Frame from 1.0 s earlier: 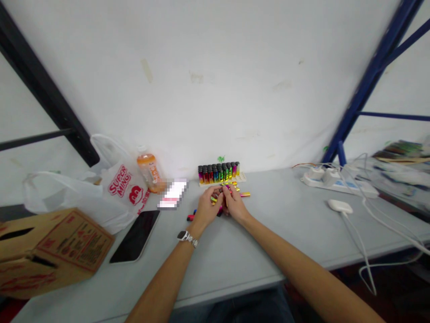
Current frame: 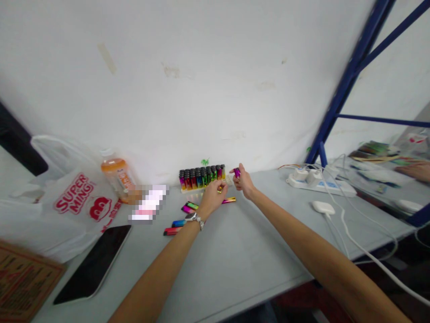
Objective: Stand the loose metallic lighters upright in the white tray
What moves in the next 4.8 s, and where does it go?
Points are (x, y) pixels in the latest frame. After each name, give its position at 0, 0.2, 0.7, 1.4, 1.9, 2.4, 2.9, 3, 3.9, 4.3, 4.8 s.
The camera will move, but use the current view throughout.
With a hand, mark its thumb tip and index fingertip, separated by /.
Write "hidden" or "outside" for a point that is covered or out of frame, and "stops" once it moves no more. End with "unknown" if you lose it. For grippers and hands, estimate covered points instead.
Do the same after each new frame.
purple-gold metallic lighter: (237, 173) (235, 177) (229, 170) (227, 169) (211, 174) stops
pink-gold metallic lighter: (229, 200) (229, 200) (229, 200) (229, 200) (229, 200) (229, 200) (229, 200) (222, 202) (186, 196) (191, 205) (190, 206)
left hand: (226, 186)/(228, 189) (226, 187)/(227, 191) (223, 186)/(223, 191) (218, 175)/(219, 169) (218, 179)/(219, 168) (204, 179)/(207, 170) (204, 180)/(207, 175) (208, 188)/(210, 187) (191, 191)/(194, 198) (201, 195)/(197, 211) (200, 197)/(197, 213)
right hand: (236, 163)/(232, 172) (232, 164)/(231, 171) (228, 166)/(228, 165) (227, 166)/(224, 166) (223, 177)/(222, 171) (216, 181)/(212, 173) (220, 192)/(217, 187) (223, 202)/(223, 198) (203, 205)/(209, 217) stops

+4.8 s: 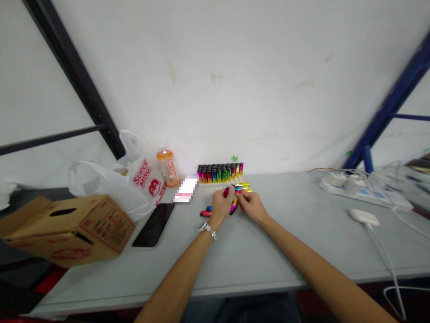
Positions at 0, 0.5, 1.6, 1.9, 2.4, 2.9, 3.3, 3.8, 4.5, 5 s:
pink-gold metallic lighter: (226, 192) (235, 190) (242, 169) stops
pink-gold metallic lighter: (233, 206) (233, 206) (235, 202) (237, 203) (238, 201) (237, 191) (230, 186) (228, 187) (226, 193) (227, 192)
left hand: (234, 187)/(230, 200) (235, 187)/(238, 198) (239, 203)/(233, 202) (242, 202)/(235, 204) (240, 200)/(235, 200) (239, 193)/(236, 193) (236, 186)/(234, 189) (225, 180)/(231, 191) (221, 179)/(228, 199) (223, 181)/(228, 198)
right hand: (235, 194)/(241, 206) (237, 189)/(240, 197) (244, 169)/(242, 168) (246, 166)/(242, 167) (246, 165)/(242, 167) (244, 172)/(240, 163) (235, 189)/(234, 194) (233, 192)/(236, 202) stops

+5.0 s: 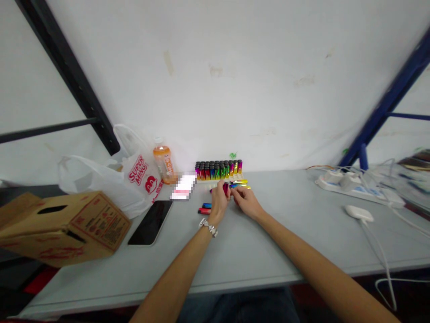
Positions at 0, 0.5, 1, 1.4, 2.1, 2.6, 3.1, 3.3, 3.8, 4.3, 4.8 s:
pink-gold metallic lighter: (226, 188) (235, 186) (235, 167) (238, 168) (239, 166) (239, 166) (239, 166) (239, 166) (239, 166) (239, 166) hidden
green-gold metallic lighter: hidden hidden hidden (224, 195) (221, 189) (224, 180) (226, 189) (225, 189) (226, 189) (234, 187) (241, 168)
right hand: (230, 189)/(232, 198) (237, 181)/(238, 179) (237, 168)/(238, 169) (238, 167)/(235, 163) (222, 191)/(229, 195) (237, 183)/(236, 190) (238, 183)/(235, 196) (238, 182)/(234, 197) (237, 183)/(233, 196) (236, 181)/(238, 181) (242, 166)/(243, 167)

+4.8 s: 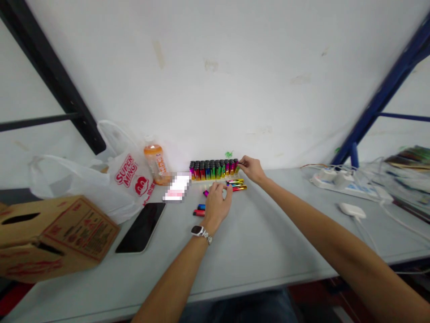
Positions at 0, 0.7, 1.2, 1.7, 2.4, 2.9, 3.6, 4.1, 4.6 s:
red-gold metallic lighter: (239, 189) (239, 189) (239, 189) (239, 189) (227, 188) (224, 191) (219, 190) (224, 191) (227, 189)
left hand: (230, 186)/(229, 193) (229, 186)/(229, 194) (229, 186)/(230, 195) (226, 188)/(230, 194) (218, 177)/(225, 186) (221, 177)/(226, 197) (210, 176)/(222, 196) (220, 178)/(224, 196) (218, 177)/(229, 190)
right hand: (238, 166)/(239, 166) (239, 163)/(239, 165) (239, 164)/(238, 165) (239, 175)/(235, 165) (220, 192)/(221, 196) (231, 190)/(228, 184) (229, 195)/(229, 199) (228, 197)/(229, 201) (228, 184)/(228, 184)

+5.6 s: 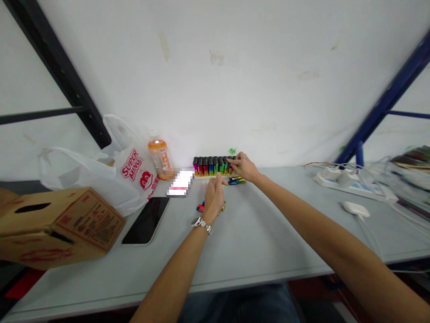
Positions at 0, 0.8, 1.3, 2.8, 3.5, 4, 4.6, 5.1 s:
blue-gold metallic lighter: (234, 182) (236, 185) hidden (232, 182) (237, 180) (229, 184) (237, 182) (239, 163)
left hand: (219, 173)/(227, 186) (213, 170)/(227, 182) (232, 169)/(233, 172) (231, 175)/(233, 180) (234, 175)/(233, 184) (225, 174)/(230, 189) (229, 176)/(233, 185) (228, 187)/(227, 187)
right hand: (232, 165)/(227, 160) (239, 189)/(237, 184) unknown

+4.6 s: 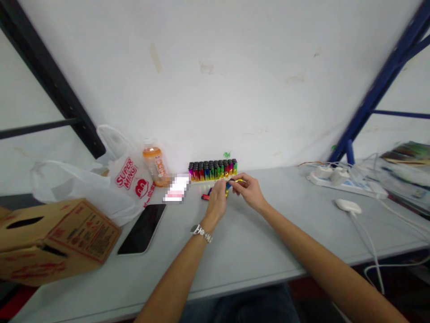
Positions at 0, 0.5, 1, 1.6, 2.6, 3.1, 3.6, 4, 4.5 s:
blue-gold metallic lighter: (228, 186) (231, 167) stops
gold-toned metallic lighter: (237, 180) (237, 180) (237, 180) (233, 187) (224, 189) stops
left hand: (223, 180)/(228, 189) (222, 191)/(222, 191) (224, 192)/(223, 192) (221, 188)/(220, 186) (222, 184)/(222, 196) (221, 178)/(226, 188) unknown
right hand: (230, 181)/(232, 180) (232, 169)/(231, 167) (233, 167)/(229, 166) (234, 191)/(234, 188) (229, 192)/(227, 192) (229, 192)/(229, 195) (228, 193)/(230, 198) (228, 193)/(230, 199) (226, 191)/(226, 188)

